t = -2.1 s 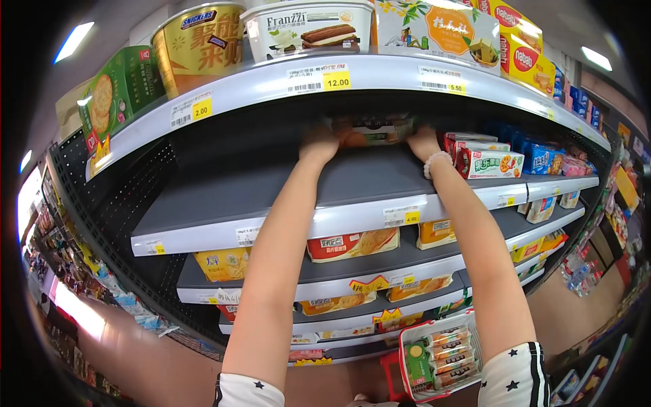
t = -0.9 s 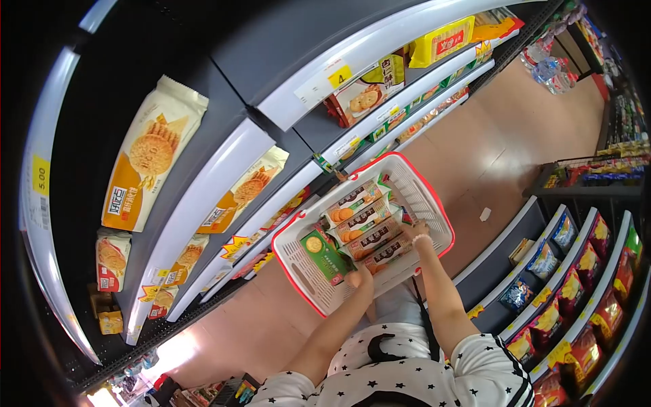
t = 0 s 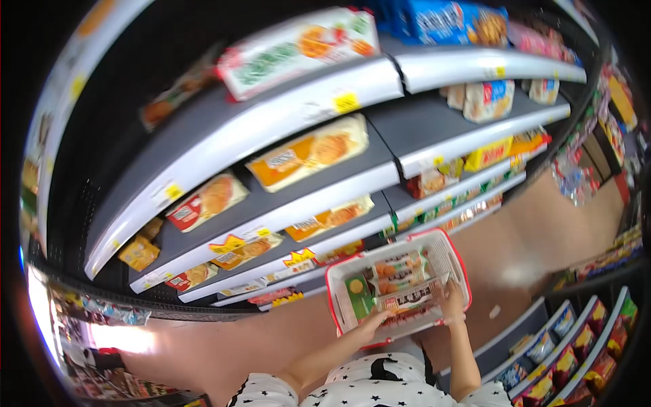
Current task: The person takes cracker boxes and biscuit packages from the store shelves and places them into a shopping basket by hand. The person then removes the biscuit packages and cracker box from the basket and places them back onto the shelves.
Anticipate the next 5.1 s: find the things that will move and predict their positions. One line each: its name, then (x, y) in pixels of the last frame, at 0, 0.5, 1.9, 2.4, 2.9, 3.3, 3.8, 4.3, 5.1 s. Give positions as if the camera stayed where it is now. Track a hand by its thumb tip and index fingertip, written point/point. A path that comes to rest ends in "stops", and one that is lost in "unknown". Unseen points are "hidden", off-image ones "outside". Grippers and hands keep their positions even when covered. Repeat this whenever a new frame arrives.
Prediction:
white and brown breakfast biscuit pack: (412, 298) (153, 230) (168, 106) (172, 97) stops
white and brown breakfast biscuit pack: (407, 296) (407, 296) (407, 296) (407, 296) (405, 294) (408, 292) (383, 291) (124, 197) (155, 126)
left hand: (392, 313)/(386, 304) (135, 283)/(113, 263) (121, 153)/(121, 146) (386, 325)/(382, 310) (393, 305)/(373, 298) (394, 295)/(374, 299) (360, 305)/(337, 292) (101, 250)/(87, 238) (122, 161)/(108, 164)
right hand: (436, 287)/(444, 283) (184, 248)/(180, 198) (150, 113)/(155, 91) (453, 285)/(454, 279) (422, 285)/(429, 284) (426, 283)/(432, 285) (417, 294)/(427, 282) (156, 198)/(167, 169) (164, 110)/(176, 84)

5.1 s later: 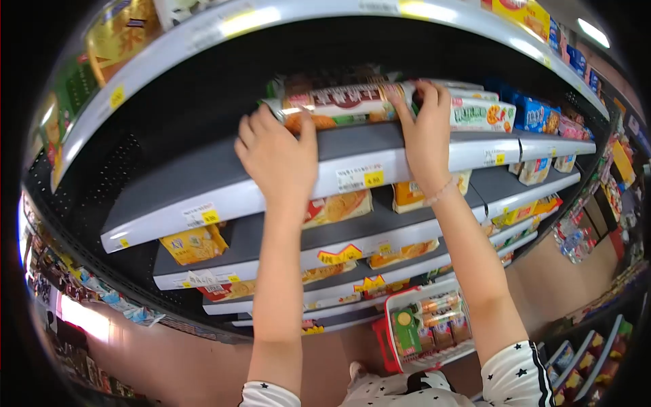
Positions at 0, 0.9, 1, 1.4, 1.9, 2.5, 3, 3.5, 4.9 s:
white and brown breakfast biscuit pack: (444, 314) (442, 314) (438, 315) (441, 322) (459, 311) (354, 118) stops
white and brown breakfast biscuit pack: (440, 303) (440, 303) (440, 303) (440, 303) (440, 303) (440, 303) (440, 303) (440, 303) (450, 317)
left hand: (303, 114)/(265, 107) (432, 321)/(415, 317) (433, 319)/(412, 320) (435, 321)/(420, 321) (449, 329)/(429, 314) (317, 149)/(255, 137) (310, 130)/(268, 133) (276, 168)/(237, 160) (441, 319)/(432, 318)
right hand: (398, 99)/(420, 87) (459, 309)/(466, 304) (457, 308)/(463, 306) (461, 315)/(461, 318) (484, 305)/(485, 301) (429, 120)/(437, 109) (411, 117)/(426, 124) (463, 212)/(482, 184) (467, 318)/(467, 319)

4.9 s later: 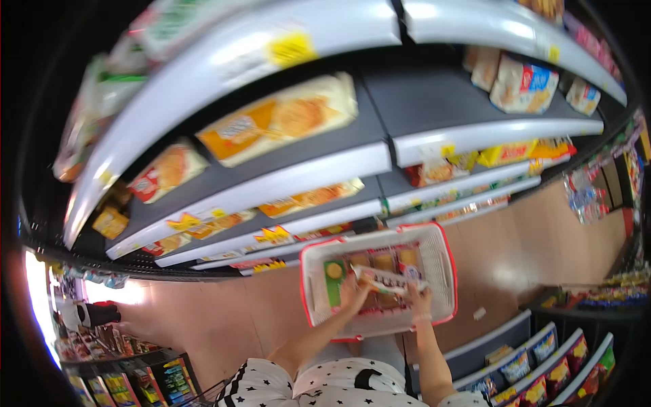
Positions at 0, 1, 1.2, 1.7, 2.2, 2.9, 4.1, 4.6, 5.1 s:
white and brown breakfast biscuit pack: (387, 281) (60, 109) (68, 100) stops
clear coconut biscuit pack: (409, 265) (409, 265) (409, 265) (409, 265) (409, 265) (410, 270) (281, 318) (109, 284) (59, 182)
left hand: (369, 284)/(361, 279) (51, 151)/(47, 147) (53, 149)/(52, 145) unknown

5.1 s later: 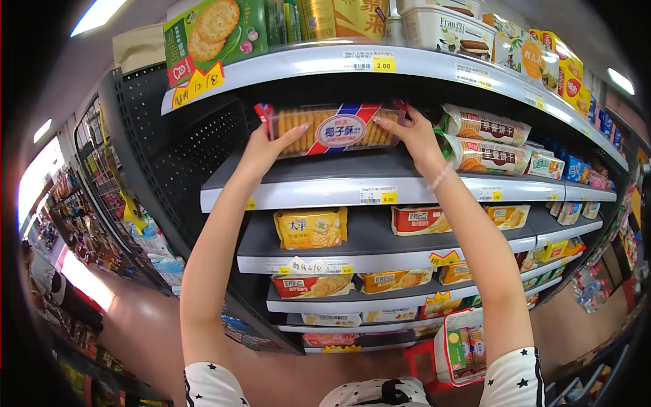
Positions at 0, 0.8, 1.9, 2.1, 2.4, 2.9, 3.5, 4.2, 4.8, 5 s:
clear coconut biscuit pack: (334, 129) (347, 130) hidden hidden hidden hidden (339, 120) stops
clear coconut biscuit pack: (477, 346) (477, 346) (477, 346) (478, 346) (473, 349) (487, 339) (455, 329) (346, 137) stops
left hand: (304, 130)/(297, 127) (326, 137)/(302, 143) outside/(351, 401) (423, 368)/(415, 357) (482, 356)/(484, 343) (482, 352)/(478, 345) (433, 311)/(432, 304) (308, 147)/(298, 130) (317, 146)/(309, 132) (318, 149)/(310, 137)
right hand: (379, 121)/(388, 106) (376, 126)/(391, 122) (492, 357)/(497, 355) (481, 356)/(492, 349) (474, 361)/(487, 352) (488, 351)/(501, 343) (476, 344)/(492, 316) (395, 151)/(375, 107) (399, 156)/(375, 112) (395, 158)/(374, 118)

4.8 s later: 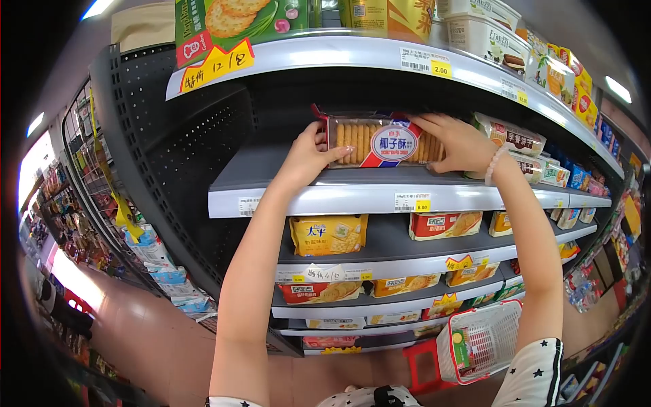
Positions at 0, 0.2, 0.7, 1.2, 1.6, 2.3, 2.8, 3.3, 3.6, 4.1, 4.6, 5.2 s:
clear coconut biscuit pack: (466, 347) (466, 347) (466, 347) (466, 347) (466, 347) (471, 343) (516, 317) (480, 286) (411, 187) (387, 151) stops
left hand: (350, 147)/(336, 130) (350, 150)/(337, 136) (315, 132)/(292, 116) (469, 345)/(472, 332) (473, 361)/(476, 352) (474, 360)/(474, 351) (498, 307)/(489, 302) (454, 296)/(429, 270) (374, 200)/(340, 169) (351, 143)/(329, 136) (377, 249)/(349, 232) (470, 353)/(472, 345)
right hand: (434, 163)/(413, 115) (428, 164)/(410, 121) (484, 196)/(486, 163) (501, 347)/(503, 344) (465, 360)/(473, 352) (468, 357)/(479, 348) (519, 337)/(533, 317) (503, 302)/(534, 249) (459, 196)/(487, 150) (424, 155)/(446, 126) (488, 263)/(501, 248) (451, 365)/(467, 352)

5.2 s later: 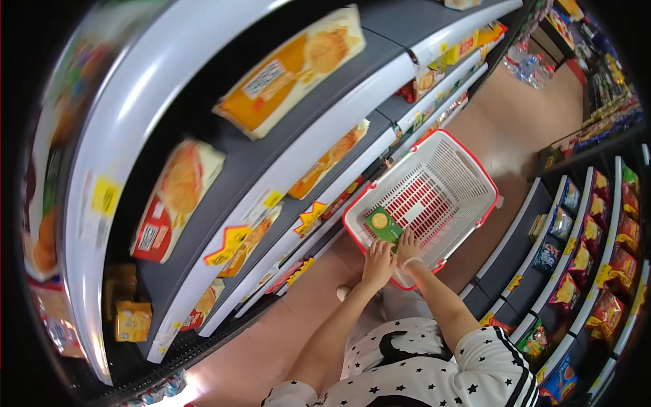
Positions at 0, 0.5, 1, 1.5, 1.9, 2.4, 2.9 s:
green Pop-Pan cracker box: (387, 228) (401, 213) (383, 249) (142, 373) hidden (74, 363) (68, 345)
left hand: (395, 258)/(392, 246) (391, 238)/(386, 223) (346, 302)/(307, 237) outside unknown
right hand: (391, 259)/(403, 232) (405, 233)/(424, 212) (414, 294)/(405, 242) unknown

